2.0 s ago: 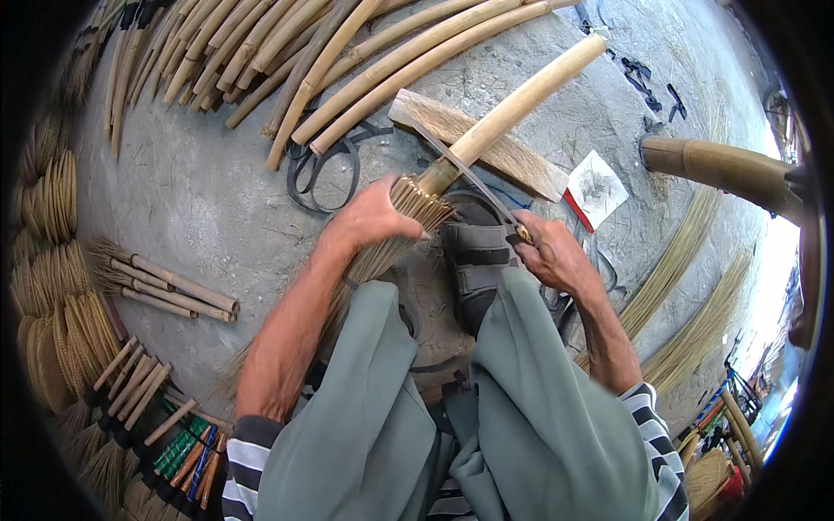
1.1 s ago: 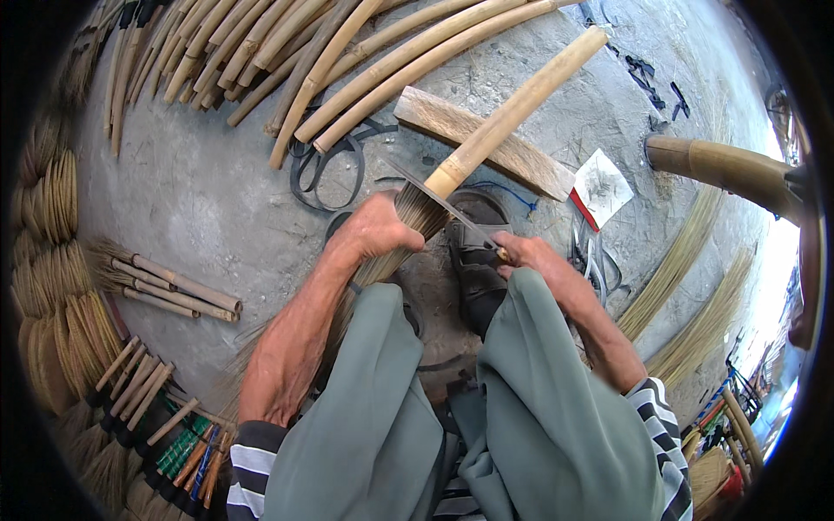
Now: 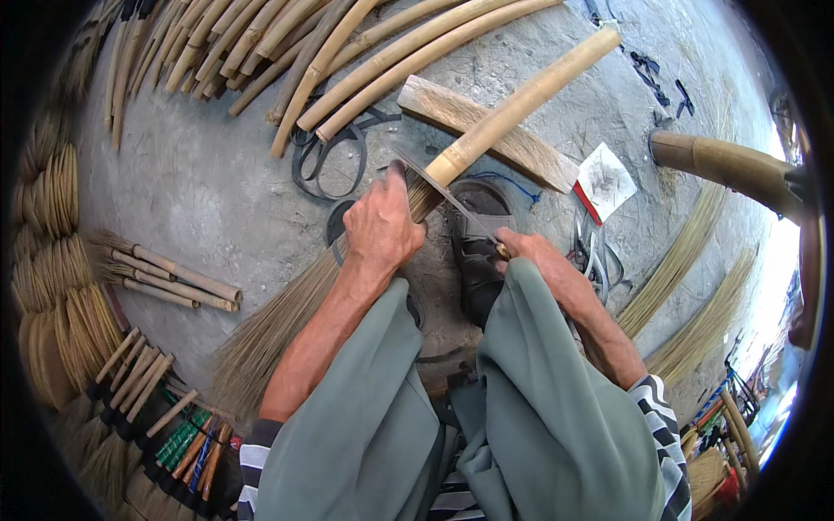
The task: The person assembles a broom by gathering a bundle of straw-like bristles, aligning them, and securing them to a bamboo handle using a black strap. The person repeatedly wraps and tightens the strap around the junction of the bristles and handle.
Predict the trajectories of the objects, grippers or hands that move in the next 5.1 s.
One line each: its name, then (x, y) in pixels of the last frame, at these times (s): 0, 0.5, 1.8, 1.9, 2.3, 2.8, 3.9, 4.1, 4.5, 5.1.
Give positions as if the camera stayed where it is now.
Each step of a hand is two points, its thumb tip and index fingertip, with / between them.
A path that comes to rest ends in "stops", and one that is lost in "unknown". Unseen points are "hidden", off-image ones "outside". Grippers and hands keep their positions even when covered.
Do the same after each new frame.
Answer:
straw broom with bamboo handle: (431, 182) (436, 186) (419, 192) (416, 190) (421, 192) (433, 196) (429, 190) (427, 188) (416, 177) (420, 182)
large knife with red handle: (459, 207) (458, 202) (588, 206) (620, 238) (638, 252) stops
left hand: (414, 222)/(390, 169) (421, 233)/(414, 203) (414, 236)/(398, 193) (412, 234)/(399, 190) (416, 232)/(396, 188) (420, 231)/(397, 202) (424, 233)/(409, 209) (422, 221)/(398, 184) (416, 218)/(402, 199) (414, 214)/(390, 183)
right hand: (506, 254)/(509, 237) (506, 251)/(504, 234) (563, 262)/(568, 253) (591, 274)/(595, 270) (619, 278)/(631, 271) (442, 217)/(409, 175) (433, 189)/(413, 163) (426, 178)/(414, 162) (423, 176)/(403, 157) (418, 176)/(406, 163)

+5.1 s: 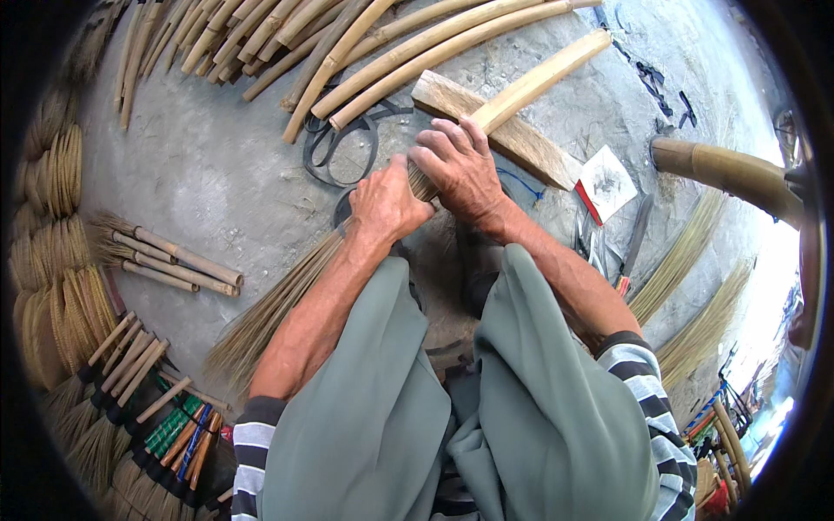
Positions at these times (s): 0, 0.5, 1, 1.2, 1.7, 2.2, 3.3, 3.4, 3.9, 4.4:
straw broom with bamboo handle: (429, 173) (428, 169) (425, 167) (419, 166) (410, 161) (407, 160) (420, 169) (420, 170) (410, 178) (416, 172)
left hand: (422, 204)/(399, 173) (424, 199)/(401, 173) (417, 181)/(398, 171) (412, 179)/(396, 164) (414, 195)/(401, 160) (410, 193)/(395, 159) (421, 203)/(399, 168) (421, 204)/(398, 169) (409, 214)/(403, 181) (417, 210)/(401, 185)
right hand: (428, 167)/(416, 154) (453, 207)/(454, 180) (424, 178)/(405, 188) (417, 174)/(400, 188) (621, 242)/(621, 236) (538, 278)/(544, 271) (542, 230)/(540, 222) (507, 214)/(508, 206) (446, 217)/(445, 197) (446, 190)/(413, 154)

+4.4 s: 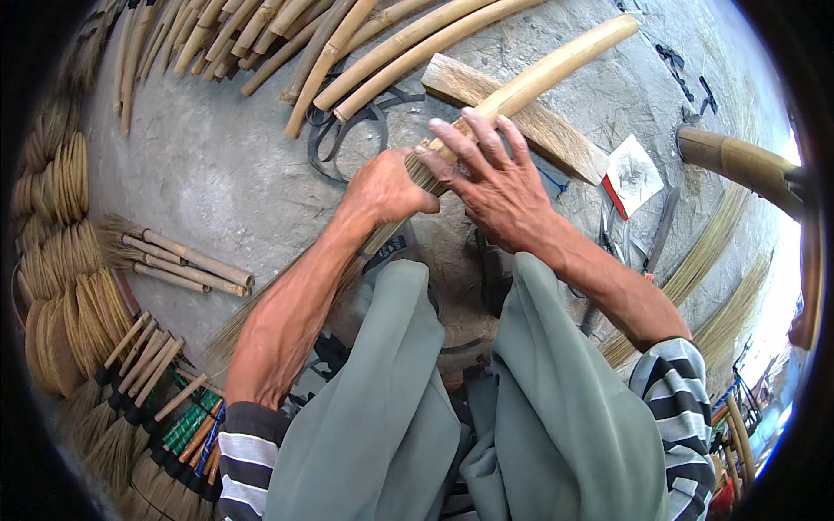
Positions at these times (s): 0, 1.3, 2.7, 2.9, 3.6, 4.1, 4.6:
black rubber strap: (556, 268) (556, 268) (556, 268) (538, 227) (490, 217) (472, 193) (504, 181)
left hand: (432, 206)/(414, 178) (425, 198)/(408, 166) (419, 187)/(396, 160) (422, 195)/(396, 158) (428, 199)/(400, 167) stops
right hand: (463, 185)/(426, 147) (431, 165)/(419, 152) (436, 205)/(437, 190) (575, 214)/(576, 197) (511, 230)/(506, 197) (482, 222)/(480, 212) (508, 194)/(501, 187)

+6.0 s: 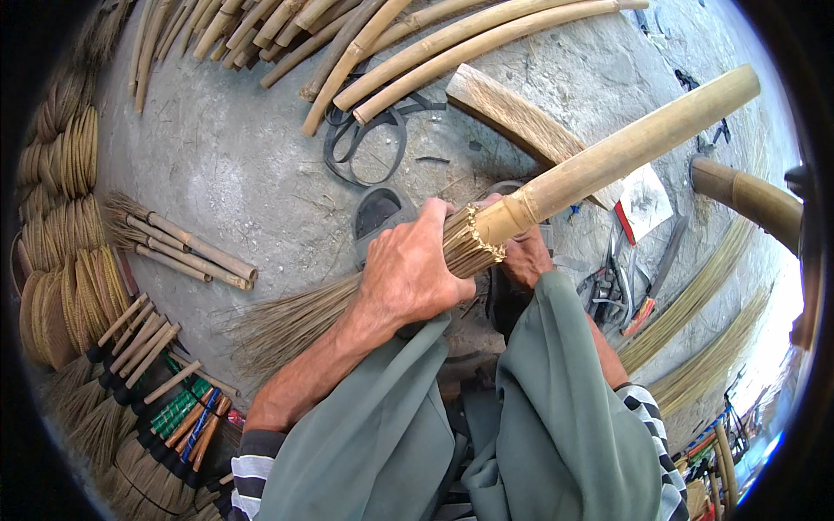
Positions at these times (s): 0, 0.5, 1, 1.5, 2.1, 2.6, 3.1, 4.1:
straw broom with bamboo handle: (480, 234) (456, 200) (454, 216) (458, 262) (464, 280) (472, 293) (478, 304) (493, 319)
black rubber strap: hidden (484, 247) (442, 224) (420, 246) (437, 279) (452, 277) (450, 267) (461, 248)
left hand: (460, 278)/(438, 215) (446, 243)/(425, 197) (442, 262)/(435, 225) (433, 321)/(441, 272) (433, 334)/(452, 289) (437, 344)/(455, 296) (444, 348)/(453, 292) (457, 358)/(463, 299)
right hand: (473, 226)/(473, 214) (496, 270)/(494, 279) (496, 246)/(484, 222) (454, 252)/(422, 207) (457, 267)/(422, 232) (440, 227)/(441, 226) (409, 194)/(424, 190) (415, 132)/(423, 141)

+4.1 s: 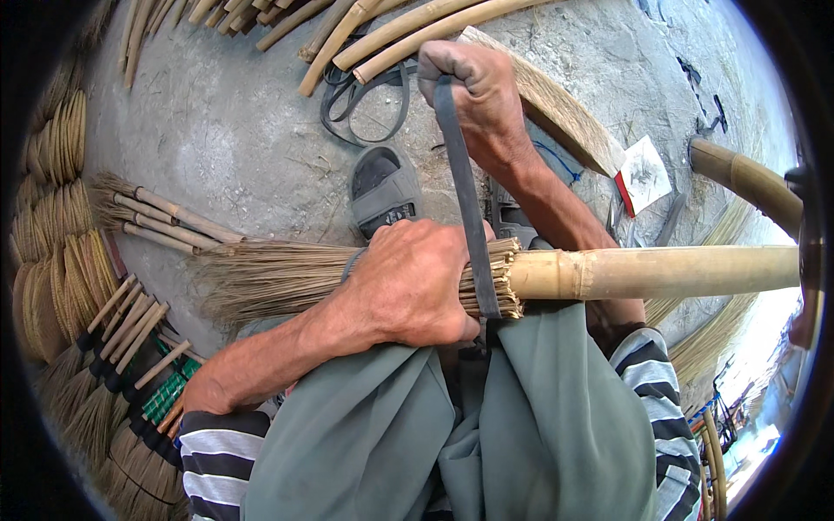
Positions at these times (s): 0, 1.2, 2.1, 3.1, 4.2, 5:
straw broom with bamboo handle: (500, 277) (452, 123) (464, 127) (460, 121) (462, 132) (465, 135)
black rubber strap: (468, 202) (455, 126) (459, 134) (472, 153) (457, 128) (458, 131)
left hand: (463, 319)/(468, 257) (459, 150)/(424, 126) (457, 168)/(436, 107) (444, 146)/(432, 121) (452, 158)/(436, 135) (462, 161)/(437, 125)
right hand: (424, 81)/(431, 91) (477, 128)/(472, 167) (480, 122)/(473, 161) (501, 169)/(496, 183) (412, 89)/(439, 100) (443, 65)/(451, 66)

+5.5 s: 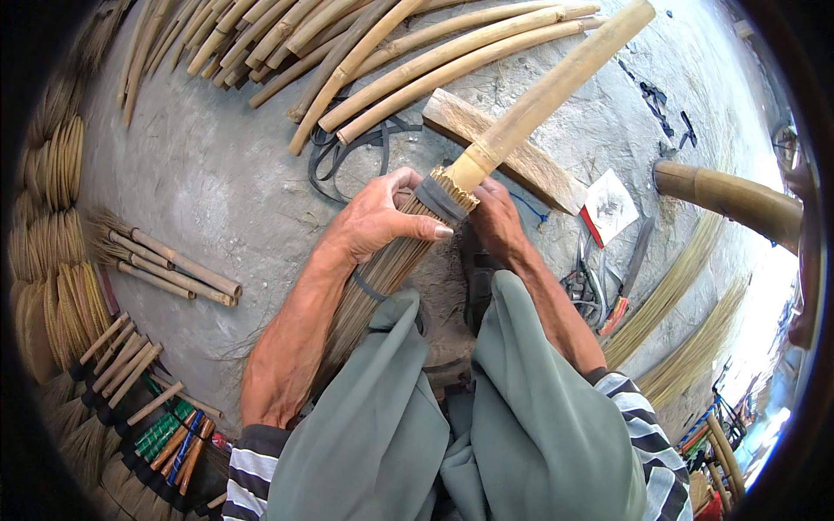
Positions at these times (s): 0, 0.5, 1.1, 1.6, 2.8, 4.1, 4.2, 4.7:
straw broom with bamboo handle: (448, 194) (437, 179) (442, 183) (441, 183) (451, 189) (434, 194) (440, 200) (448, 196)
black rubber strap: (440, 202) (440, 194) (442, 192) (435, 185) (445, 197) (424, 201) (428, 208) hidden
short blue cord: (526, 203) (526, 203) (526, 203) (526, 203) (581, 247) (447, 201) (455, 212) hidden
left hand: (442, 234)/(431, 193) (433, 215)/(421, 178) (449, 208)/(413, 181) (441, 204)/(428, 160) (456, 209)/(449, 155) (439, 207)/(425, 162) (441, 218)/(431, 172) (445, 208)/(437, 167)
right hand: (462, 185)/(443, 178) (463, 234)/(460, 243) (467, 209)/(463, 218) (435, 203)/(436, 206) (578, 258)/(580, 253) (467, 213)/(470, 200) (475, 210)/(483, 190) (427, 209)/(424, 193)

